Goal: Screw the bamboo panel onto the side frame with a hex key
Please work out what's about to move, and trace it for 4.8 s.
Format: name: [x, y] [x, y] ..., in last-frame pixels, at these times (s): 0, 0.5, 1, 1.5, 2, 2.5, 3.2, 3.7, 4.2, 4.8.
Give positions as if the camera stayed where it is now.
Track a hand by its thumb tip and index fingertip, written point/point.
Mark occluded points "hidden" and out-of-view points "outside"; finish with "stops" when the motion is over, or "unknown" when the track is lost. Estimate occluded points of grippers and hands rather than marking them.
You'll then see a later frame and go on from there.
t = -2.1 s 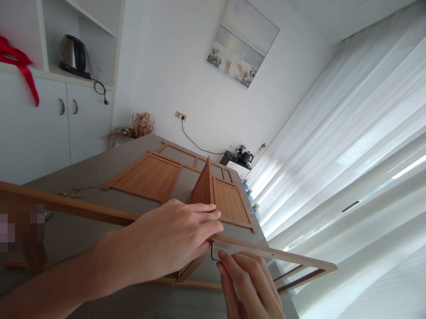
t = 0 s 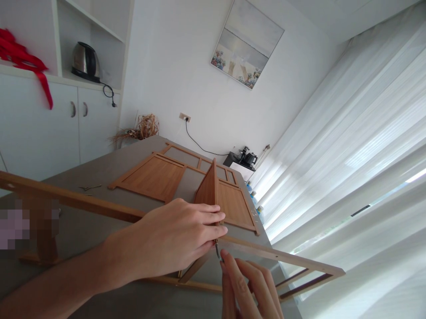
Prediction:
L-shaped metal hex key: [218, 254] [219, 254] [220, 254] [218, 254] [220, 254] [220, 253] [218, 254] [218, 254] [213, 245] [215, 247]
left hand: [215, 240]/[228, 233] [216, 240]/[228, 232] [216, 241]/[228, 231] [217, 241]/[228, 232] [218, 241]/[227, 232] [216, 241]/[228, 228] [216, 240]/[228, 230] [209, 248]/[227, 230] [208, 228]/[219, 230] [208, 234]/[218, 233]
right hand: [229, 267]/[223, 254] [237, 267]/[224, 251] [229, 263]/[225, 253] [225, 266]/[222, 257] [240, 263]/[226, 249] [240, 261]/[226, 247] [225, 261]/[220, 256] [226, 260]/[220, 249] [218, 252]/[214, 250] [216, 247]/[215, 251]

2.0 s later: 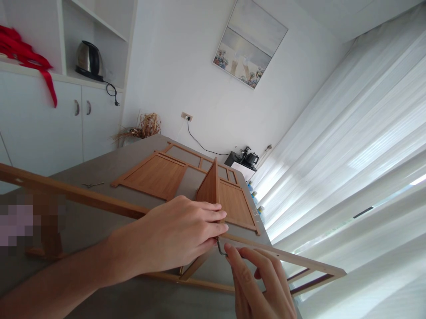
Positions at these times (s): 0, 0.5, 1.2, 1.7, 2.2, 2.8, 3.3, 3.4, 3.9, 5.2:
L-shaped metal hex key: [221, 252] [221, 250] [219, 251] [219, 251] [215, 243] [217, 245] [219, 252] [219, 254] [218, 247] [218, 247]
left hand: [219, 238]/[229, 230] [218, 239]/[230, 226] [217, 238]/[229, 228] [211, 245]/[228, 228] [210, 226]/[220, 228] [210, 232]/[220, 231] [203, 224]/[227, 218] stops
right hand: [241, 261]/[227, 246] [241, 259]/[227, 245] [227, 259]/[222, 254] [228, 258]/[221, 246] [220, 250]/[216, 247] [218, 245]/[216, 248] [220, 245]/[216, 253] [219, 245]/[215, 254] [217, 246]/[212, 257] [223, 253]/[220, 250]

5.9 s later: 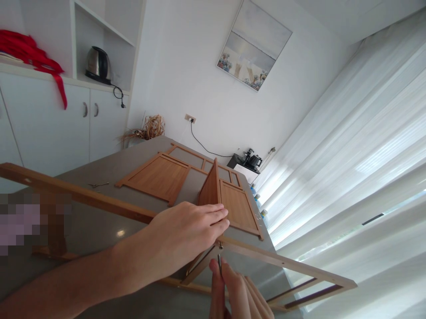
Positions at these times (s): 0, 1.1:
L-shaped metal hex key: [220, 263] [223, 255]
right hand: [220, 257]/[219, 266] [235, 257]/[226, 258]

